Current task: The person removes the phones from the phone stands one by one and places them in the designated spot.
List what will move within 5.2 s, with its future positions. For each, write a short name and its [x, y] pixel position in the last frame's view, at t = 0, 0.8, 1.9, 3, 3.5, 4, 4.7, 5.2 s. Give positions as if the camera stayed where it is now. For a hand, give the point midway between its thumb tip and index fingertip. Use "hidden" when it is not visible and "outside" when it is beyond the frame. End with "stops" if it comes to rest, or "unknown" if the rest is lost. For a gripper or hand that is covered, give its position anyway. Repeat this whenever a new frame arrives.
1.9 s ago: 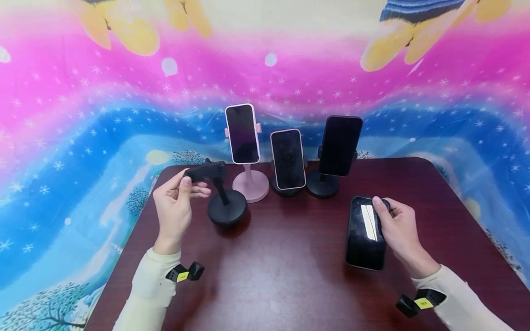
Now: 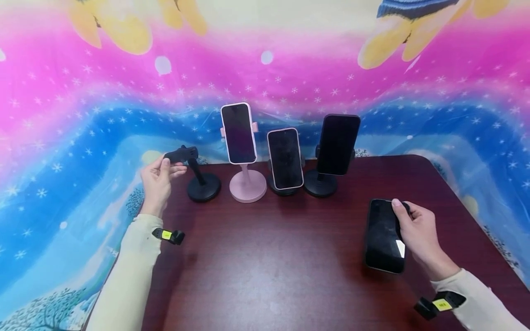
black smartphone: [385, 236] [405, 239] [437, 255] [462, 270] [467, 273] stops
right hand: [397, 211] [414, 214] [434, 228] [463, 243] [468, 247] stops

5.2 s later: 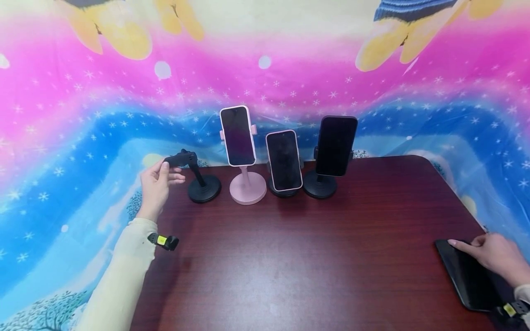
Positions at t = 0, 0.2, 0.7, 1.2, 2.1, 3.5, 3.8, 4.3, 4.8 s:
left hand: [173, 159] [173, 159] [173, 164] [175, 173] [189, 189] [213, 193] [215, 191] [219, 190] [223, 190]
right hand: [468, 248] [467, 249] [467, 250] [469, 244] [437, 238] [354, 227] [338, 224] [317, 222] [301, 220]

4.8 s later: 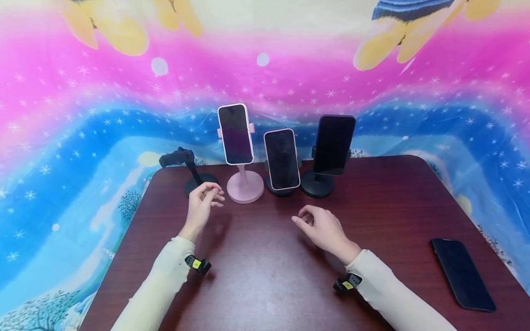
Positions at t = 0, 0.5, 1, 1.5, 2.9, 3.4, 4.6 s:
left hand: [220, 188] [220, 185] [217, 178] [219, 169] [222, 155] [221, 142] [222, 132]
right hand: [298, 219] [285, 213] [271, 203] [263, 190] [249, 161] [246, 141] [248, 129]

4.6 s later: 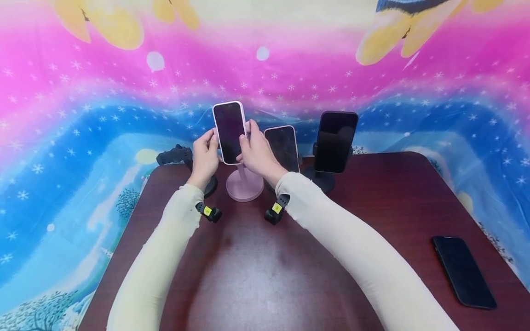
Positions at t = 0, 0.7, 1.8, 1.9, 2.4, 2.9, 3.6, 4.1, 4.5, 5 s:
pink phone stand: [243, 176] [243, 179] [240, 189] [240, 191] [243, 200] [248, 209] [260, 221] [270, 225] [274, 227] [281, 230]
smartphone in pale pink-white case: [230, 133] [229, 139] [229, 145] [230, 147] [237, 154] [246, 162] [266, 174] [278, 179] [284, 182] [292, 183]
left hand: [221, 129] [219, 133] [217, 140] [217, 142] [222, 147] [229, 155] [248, 169] [261, 174] [268, 178] [275, 181]
right hand: [248, 126] [246, 129] [248, 136] [250, 137] [257, 145] [267, 152] [289, 163] [301, 167] [308, 169] [315, 172]

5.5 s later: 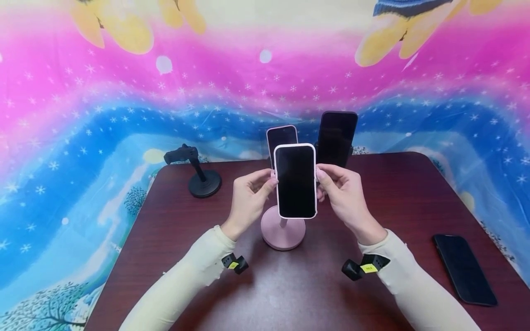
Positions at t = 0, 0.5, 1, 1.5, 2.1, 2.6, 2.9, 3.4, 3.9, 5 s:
right hand: [318, 170] [318, 165] [317, 166] [318, 167] [318, 168] [318, 168] [318, 168] [320, 159] [299, 151] [296, 154]

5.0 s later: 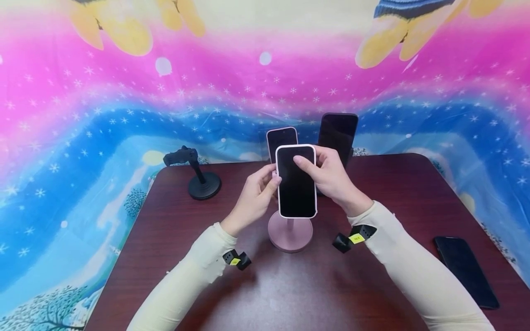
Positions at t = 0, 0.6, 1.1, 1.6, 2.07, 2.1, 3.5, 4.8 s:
smartphone in pale pink-white case: [296, 181] [296, 182] [295, 182] [295, 180] [295, 178] [295, 178] [295, 171] [296, 161]
right hand: [296, 156] [297, 156] [297, 155] [297, 153] [296, 151] [296, 151] [297, 143] [298, 131]

